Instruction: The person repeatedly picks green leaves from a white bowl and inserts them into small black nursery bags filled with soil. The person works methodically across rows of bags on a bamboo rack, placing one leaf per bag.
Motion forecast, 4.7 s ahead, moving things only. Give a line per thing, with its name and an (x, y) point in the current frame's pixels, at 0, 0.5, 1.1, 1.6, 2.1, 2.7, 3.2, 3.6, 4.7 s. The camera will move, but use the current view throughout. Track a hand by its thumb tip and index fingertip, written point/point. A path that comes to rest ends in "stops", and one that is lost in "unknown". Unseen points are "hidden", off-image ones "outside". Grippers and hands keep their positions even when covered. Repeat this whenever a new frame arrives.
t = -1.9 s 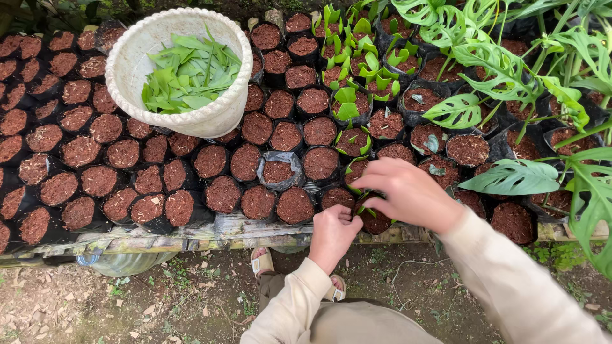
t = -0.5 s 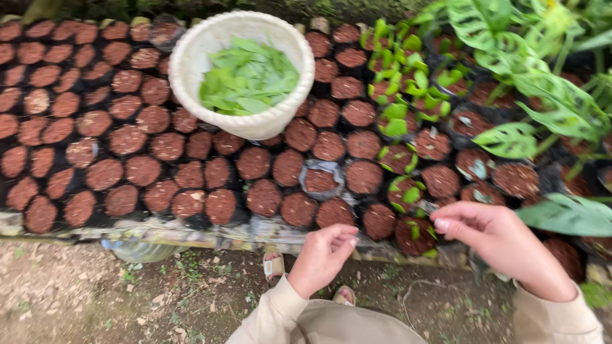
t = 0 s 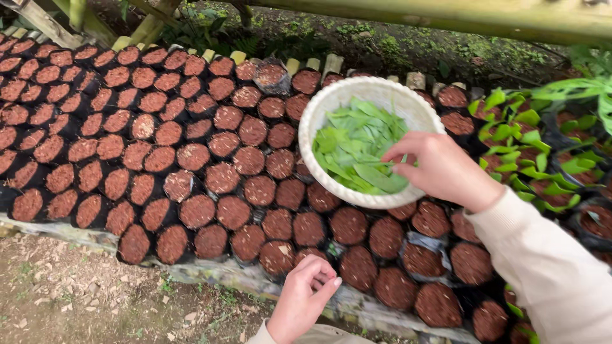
black nursery bag with soil and leaf cuttings: (524, 334) (524, 334) (524, 334) (524, 334) outside outside stops
long oval green leaf: hidden (372, 146) (472, 207) outside outside (584, 341) (561, 332) (575, 340) hidden
left hand: (338, 280)/(332, 279) (315, 248)/(316, 247) outside outside (506, 330)/(502, 329) (522, 316)/(517, 311) (521, 314)/(515, 309) (528, 316)/(522, 311) (528, 315)/(523, 309)
right hand: (395, 169)/(387, 160) (377, 157)/(383, 152) (477, 216)/(464, 198) outside outside outside/(581, 337) (559, 338)/(564, 330) outside/(580, 339) (553, 331)/(558, 325)

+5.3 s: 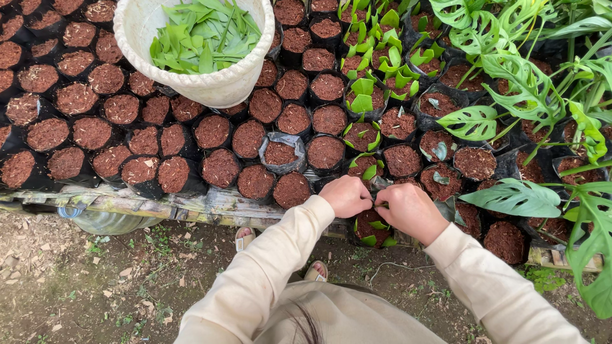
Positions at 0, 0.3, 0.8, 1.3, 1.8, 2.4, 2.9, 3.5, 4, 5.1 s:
left hand: (368, 204)/(370, 201) (368, 204)/(369, 201) (367, 204)/(370, 202) (369, 202)/(365, 203) (369, 203)/(366, 202) (365, 201)/(366, 200) (368, 213)/(364, 202) (344, 240)/(345, 233) (365, 251)/(353, 217) (332, 226)/(333, 231)
right hand: (378, 210)/(379, 204) (380, 210)/(380, 203) (379, 212)/(382, 205) (376, 210)/(379, 206) (376, 209)/(378, 204) (422, 232)/(417, 220) (381, 256)/(392, 237) (386, 260)/(393, 232) (382, 262)/(387, 236) (362, 257)/(358, 246)

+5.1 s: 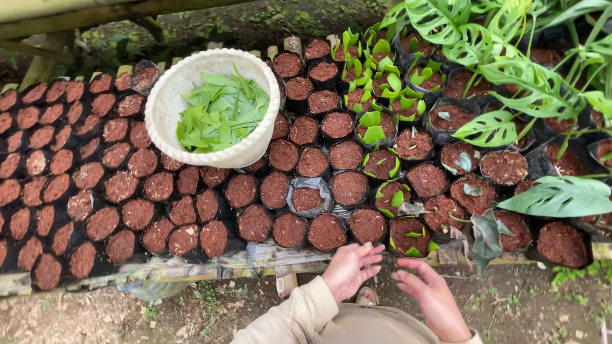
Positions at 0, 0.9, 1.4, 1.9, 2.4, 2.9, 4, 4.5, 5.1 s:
narrow green leaf cutting: hidden hidden hidden hidden (185, 99) hidden (445, 162) (440, 169) (434, 165)
small green leaf piece: hidden hidden hidden hidden hidden (305, 166) (398, 162) (397, 162) (401, 158)
left hand: (367, 246)/(369, 250) (287, 270)/(300, 265) (211, 235)/(235, 224) (179, 225)/(198, 215) (181, 144)/(188, 129) (294, 178)/(298, 173) (401, 166)/(406, 152) stops
right hand: (403, 275)/(397, 263) (377, 280)/(393, 277) (224, 104)/(217, 98) (226, 116)/(232, 111) (255, 113)/(255, 110) (434, 155)/(435, 145) (437, 175)/(440, 169) (434, 181)/(435, 175) (434, 175)/(433, 170)

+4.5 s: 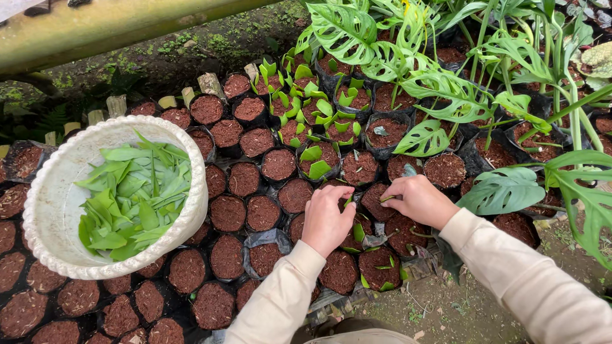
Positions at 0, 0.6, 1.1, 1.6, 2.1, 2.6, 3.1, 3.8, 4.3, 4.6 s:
broad pale green leaf cutting: hidden hidden hidden hidden hidden (209, 250) (136, 173) hidden hidden hidden
left hand: (352, 205)/(352, 191) (352, 205)/(352, 191) (336, 228)/(334, 211) (215, 334)/(219, 308) outside/(164, 325) (204, 267)/(217, 256) (216, 297)/(222, 286) (183, 321)/(194, 308) (189, 322)/(201, 308) (198, 322)/(209, 306)
right hand: (385, 205)/(384, 198) (384, 200)/(381, 194) (385, 205)/(377, 184) (225, 187)/(229, 177) (157, 206)/(156, 200) (225, 261)/(225, 248) (141, 184)/(128, 167) (119, 183)/(117, 166) (85, 206)/(125, 207) (130, 201)/(124, 188)

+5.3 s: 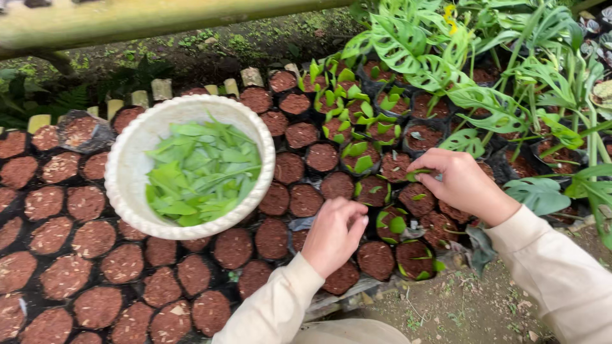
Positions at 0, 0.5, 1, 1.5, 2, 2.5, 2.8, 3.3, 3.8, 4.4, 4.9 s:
small green leaf cutting: (417, 175) (436, 180) (429, 177) hidden hidden hidden hidden hidden hidden (427, 169) (429, 176)
left hand: (365, 222)/(365, 214) (398, 191)/(394, 190) (395, 188)/(391, 188) (396, 187)/(393, 187) (398, 191)/(393, 191) (395, 191)/(391, 191) (395, 192)/(390, 190) (390, 188)/(388, 182) (396, 192)/(390, 192) stops
right hand: (420, 178)/(412, 169) (428, 184)/(422, 180) (417, 187)/(410, 180) (407, 181)/(402, 180) (418, 185)/(413, 171) (408, 185)/(403, 154) (418, 184)/(415, 168) (407, 178)/(409, 175) (411, 179)/(414, 176) (415, 174)/(416, 170) (420, 184)/(420, 179)

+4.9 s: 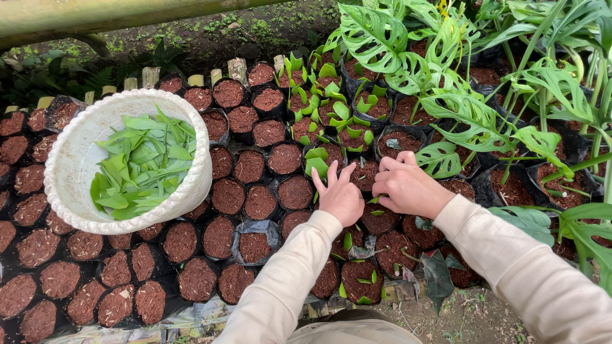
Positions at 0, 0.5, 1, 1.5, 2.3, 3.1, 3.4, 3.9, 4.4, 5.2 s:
small green leaf cutting: (374, 201) (380, 198) (386, 196) (380, 198) (379, 197) (363, 208) (363, 208) hidden hidden hidden
left hand: (359, 204)/(356, 206) (358, 203)/(355, 207) (363, 204)/(360, 205) (361, 206)/(355, 208) (360, 206)/(354, 207) (335, 213)/(341, 203) (236, 291)/(244, 276) (96, 330)/(111, 311) (188, 288)/(202, 273) (159, 307)/(173, 291)
right hand: (382, 205)/(382, 199) (375, 204)/(377, 201) (392, 203)/(399, 197) (386, 205)/(395, 195) (390, 203)/(392, 193) (383, 196)/(376, 176) (274, 164)/(267, 153) (185, 156)/(187, 148) (234, 160)/(235, 151) (142, 165)/(151, 158)

